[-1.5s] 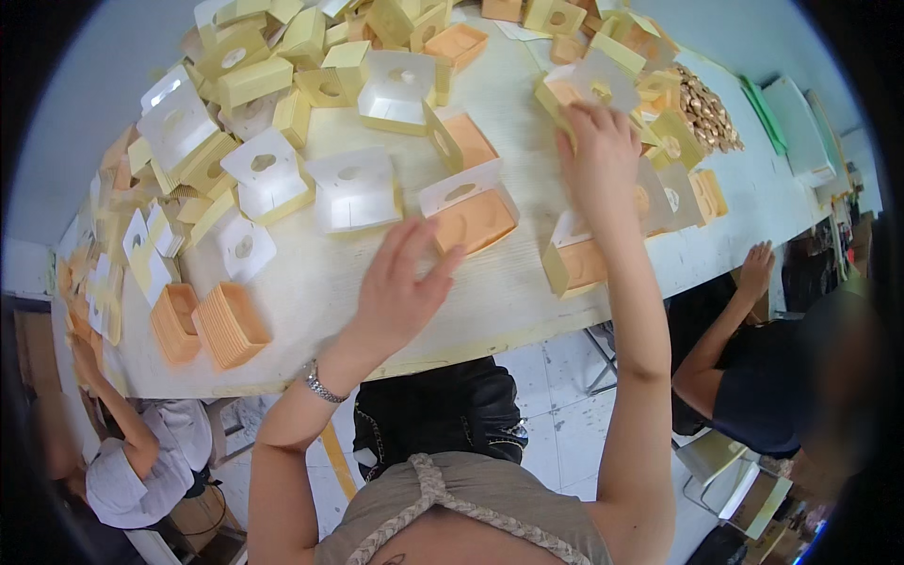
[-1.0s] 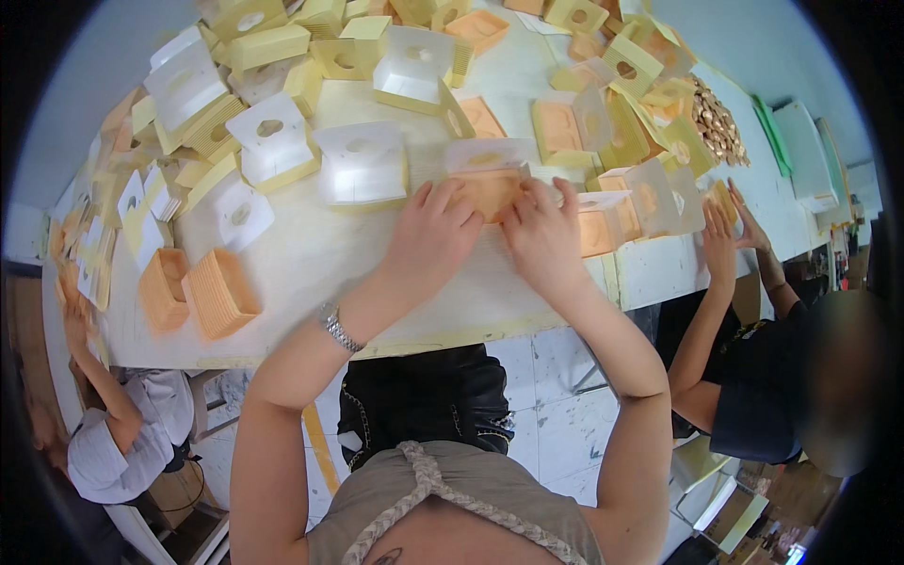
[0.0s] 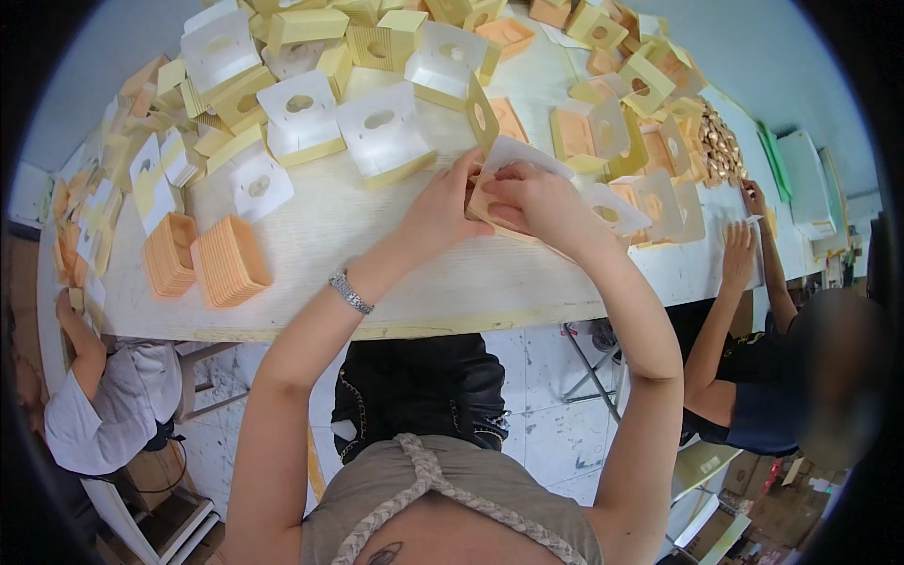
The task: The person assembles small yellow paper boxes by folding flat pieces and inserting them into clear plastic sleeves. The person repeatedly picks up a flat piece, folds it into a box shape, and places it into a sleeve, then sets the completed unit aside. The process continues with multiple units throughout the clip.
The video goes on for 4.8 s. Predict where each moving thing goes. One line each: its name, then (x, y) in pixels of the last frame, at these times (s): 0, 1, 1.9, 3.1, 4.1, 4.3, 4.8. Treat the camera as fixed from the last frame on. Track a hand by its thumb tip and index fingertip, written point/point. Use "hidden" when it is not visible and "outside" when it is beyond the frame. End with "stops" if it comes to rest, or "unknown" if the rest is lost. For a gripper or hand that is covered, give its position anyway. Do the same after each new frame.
yellow paper box with orange tray: (514, 191) (510, 188) (510, 189) (521, 191) (540, 132) stops
stack of orange plastic trays: (230, 261) (230, 261) (230, 261) (230, 261) (236, 243) (233, 243) (237, 253)
orange plastic tray: hidden hidden hidden hidden hidden (302, 263) (408, 289)
left hand: (491, 235)/(479, 155) (491, 235)/(479, 166) (493, 236)/(477, 168) (480, 231)/(476, 165) (279, 273)/(258, 229) (280, 268)/(257, 224) (368, 248)/(332, 188)
right hand: (498, 211)/(498, 196) (509, 219)/(506, 214) (499, 218)/(501, 214) (501, 234)/(491, 222) (266, 271)/(273, 275) (320, 257)/(326, 271) (428, 310)/(400, 265)

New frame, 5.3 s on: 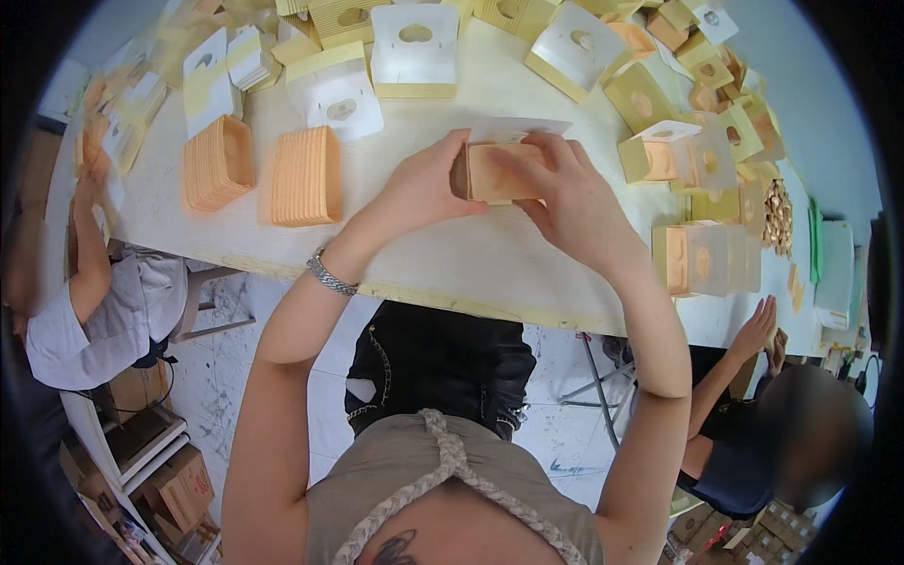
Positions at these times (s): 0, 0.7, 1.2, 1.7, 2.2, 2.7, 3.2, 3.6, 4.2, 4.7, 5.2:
yellow paper box with window lid: (508, 162) (508, 153) (506, 163) (510, 161) (511, 163) (508, 169) (516, 163) (521, 163) (527, 176) stops
orange plastic tray: (506, 172) (495, 166) (496, 176) (500, 167) (505, 170) (504, 176) (524, 175) (532, 177) (531, 189) stops
left hand: (482, 210)/(466, 134) (489, 216)/(465, 135) (496, 214)/(472, 133) (490, 210)/(474, 137) (486, 210)/(466, 140) (489, 212)/(469, 145) (485, 205)/(468, 145) (481, 196)/(467, 142) (479, 213)/(472, 156) (486, 213)/(480, 145) (488, 218)/(478, 150)
right hand: (524, 195)/(505, 152) (535, 185)/(496, 147) (522, 204)/(501, 166) (506, 204)/(493, 182) (502, 216)/(504, 166) (527, 209)/(522, 165) (485, 217)/(476, 182) (491, 212)/(482, 174) (516, 224)/(504, 192) (524, 216)/(510, 186) (532, 226)/(528, 218)

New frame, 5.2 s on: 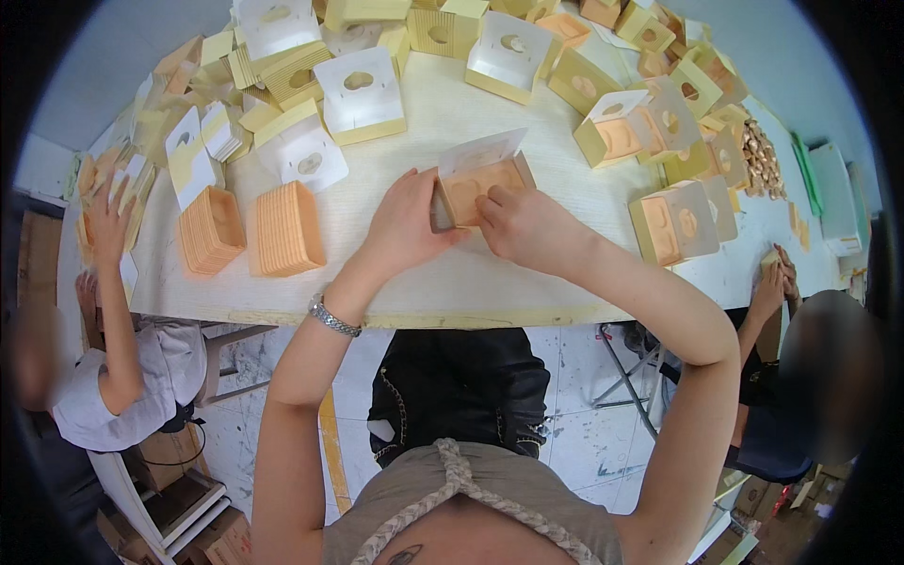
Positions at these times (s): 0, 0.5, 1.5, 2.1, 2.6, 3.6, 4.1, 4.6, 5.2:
yellow paper box with window lid: (483, 184) (470, 180) (564, 159) (558, 115) stops
yellow paper box with window lid: (360, 96) (360, 96) (360, 96) (360, 96) (360, 96) (463, 192) (466, 196) stops
stack of orange plastic trays: (285, 229) (285, 229) (285, 229) (342, 216) (311, 205) (283, 206) stops
orange plastic tray: (483, 192) (463, 191) (562, 174) (548, 121) stops
orange plastic tray: hidden hidden hidden hidden (449, 191) (469, 197) (459, 212) (455, 213) (468, 209)
left hand: (465, 234)/(442, 173) (466, 224)/(445, 166) (382, 242)/(356, 158) (382, 248)/(349, 169) (354, 214)/(343, 147) (458, 249)/(414, 158) (467, 255)/(423, 164) (465, 256)/(428, 161) (468, 252)/(431, 162)
right hand: (508, 233)/(502, 225) (484, 206)/(477, 191) (546, 197)/(534, 168) (397, 209)/(410, 203) (459, 163)/(464, 174) (489, 230)/(468, 212) (496, 236)/(460, 219) (503, 233)/(464, 206) (528, 226)/(510, 195)

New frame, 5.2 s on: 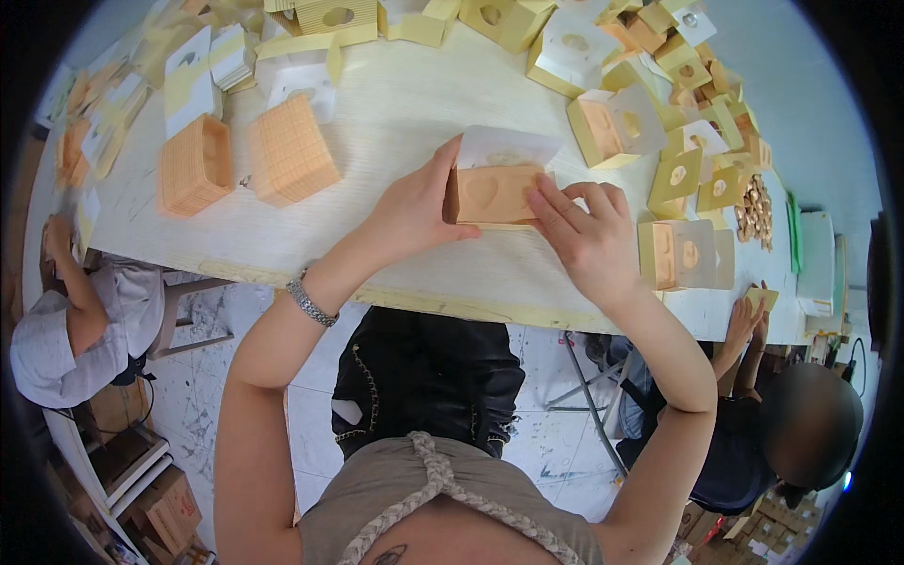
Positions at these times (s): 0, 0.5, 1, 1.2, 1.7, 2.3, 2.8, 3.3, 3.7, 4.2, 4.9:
yellow paper box with window lid: (500, 181) (500, 180) (508, 185) (505, 184) (508, 181) (641, 151) (664, 153) stops
yellow paper box with window lid: (569, 54) (569, 54) (569, 54) (569, 54) (569, 54) (578, 51) (529, 169) (529, 169) (529, 169) (522, 180) (517, 186)
orange plastic tray: (497, 195) (492, 195) (501, 195) (495, 197) (496, 194) (618, 158) (642, 168) stops
orange plastic tray: hidden hidden hidden hidden hidden hidden hidden (331, 128) (485, 211) (495, 198) (502, 200)
left hand: (473, 238)/(455, 137) (469, 237)/(449, 141) (470, 238)/(454, 142) (473, 238)/(452, 145) (466, 226)/(457, 138) (538, 102)/(552, 68) (335, 185)/(341, 149) (294, 143)/(294, 95) (457, 198)/(440, 139) (488, 242)/(466, 135) (487, 244)/(464, 140)
right hand: (543, 224)/(536, 190) (525, 224)/(531, 189) (487, 242)/(478, 213) (507, 229)/(496, 208) (509, 232)/(502, 219) (612, 194)/(613, 174) (386, 185)/(372, 156) (342, 128)/(347, 129) (487, 247)/(487, 179) (509, 226)/(479, 196) (530, 230)/(502, 196)

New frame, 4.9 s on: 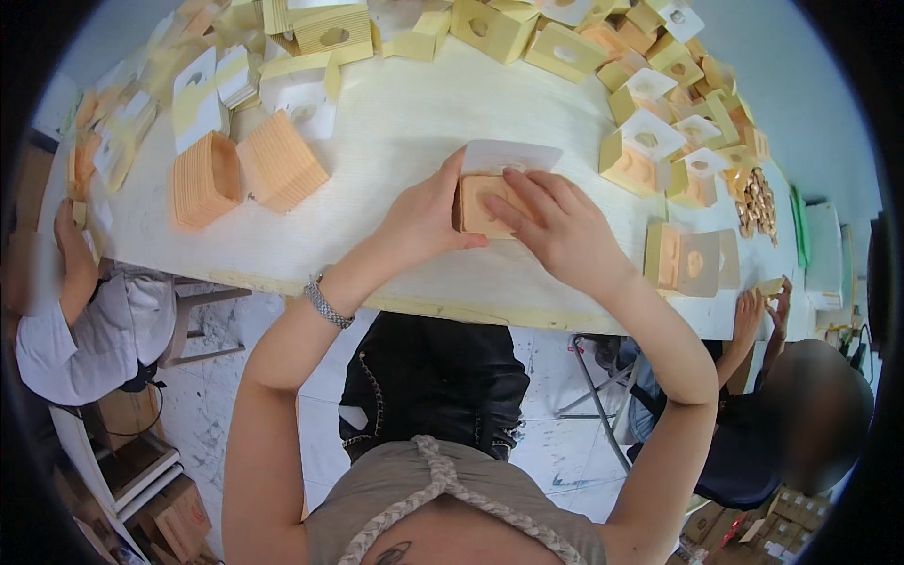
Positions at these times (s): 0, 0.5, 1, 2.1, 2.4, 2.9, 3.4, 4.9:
yellow paper box with window lid: (506, 191) (510, 200) (503, 197) (519, 200) (609, 173) (656, 195) stops
yellow paper box with window lid: (299, 92) (299, 92) (299, 92) (299, 92) (299, 92) (299, 92) (322, 106) (526, 237)
stack of orange plastic trays: (281, 161) (281, 161) (281, 161) (281, 161) (281, 161) (333, 175) (292, 192) (292, 192)
orange plastic tray: (494, 205) (499, 215) (485, 212) (514, 215) (598, 186) (643, 206) stops
orange plastic tray: hidden hidden hidden hidden hidden hidden (496, 181) (505, 253)
left hand: (484, 249)/(458, 151) (488, 253)/(471, 158) (488, 248)/(466, 157) (488, 243)/(472, 157) (425, 211)/(405, 115) (360, 211)/(340, 126) (320, 80)/(314, 45) (472, 285)/(483, 217)
right hand: (524, 234)/(495, 202) (538, 243)/(510, 217) (506, 242)/(497, 205) (532, 248)/(525, 221) (573, 206)/(576, 184) (341, 179)/(351, 187) (513, 156)/(506, 167) (530, 275)/(517, 250)

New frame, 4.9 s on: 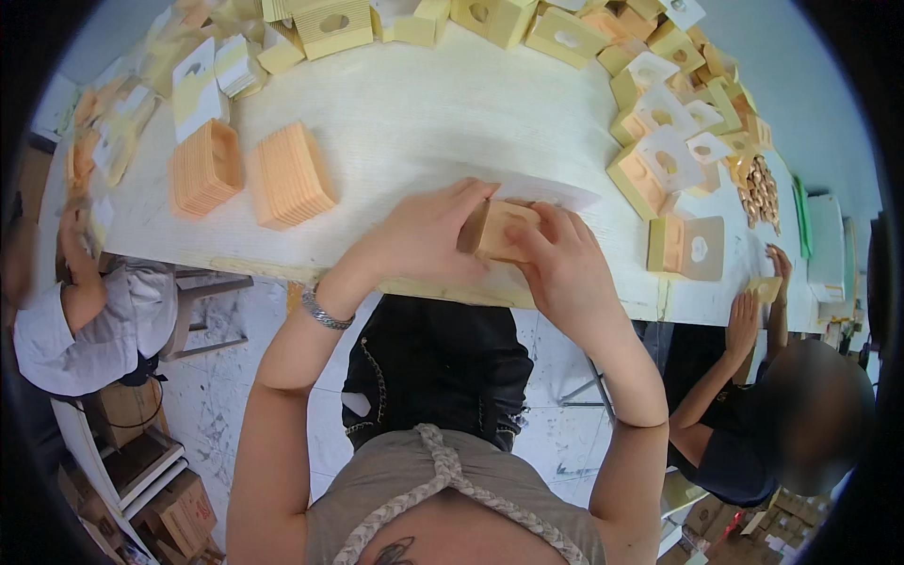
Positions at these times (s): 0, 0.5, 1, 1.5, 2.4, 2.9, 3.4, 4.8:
yellow paper box with window lid: (530, 215) (516, 197) (520, 199) (522, 200) (616, 127) (641, 119) (634, 132) (634, 132)
stack of orange plastic trays: (292, 175) (292, 175) (292, 175) (292, 175) (290, 177) (336, 159) (362, 145) (248, 129)
orange plastic tray: (508, 232) (505, 214) (512, 212) (514, 208) (604, 140) (629, 130) (624, 143) (624, 143)
orange plastic tray: hidden hidden hidden hidden hidden hidden (406, 145) (487, 170)
left hand: (475, 267)/(485, 198) (484, 252)/(475, 186) (481, 247)/(471, 182) (488, 245)/(470, 184) (321, 205)/(289, 120) (370, 202)/(349, 115) (374, 189)/(367, 113) (506, 213)/(471, 135)
right hand: (534, 256)/(520, 230) (532, 243)/(511, 217) (567, 244)/(545, 214) (510, 252)/(488, 212) (595, 169)/(586, 140) (624, 154)/(621, 137) (416, 139)/(414, 155) (488, 189)/(488, 128)

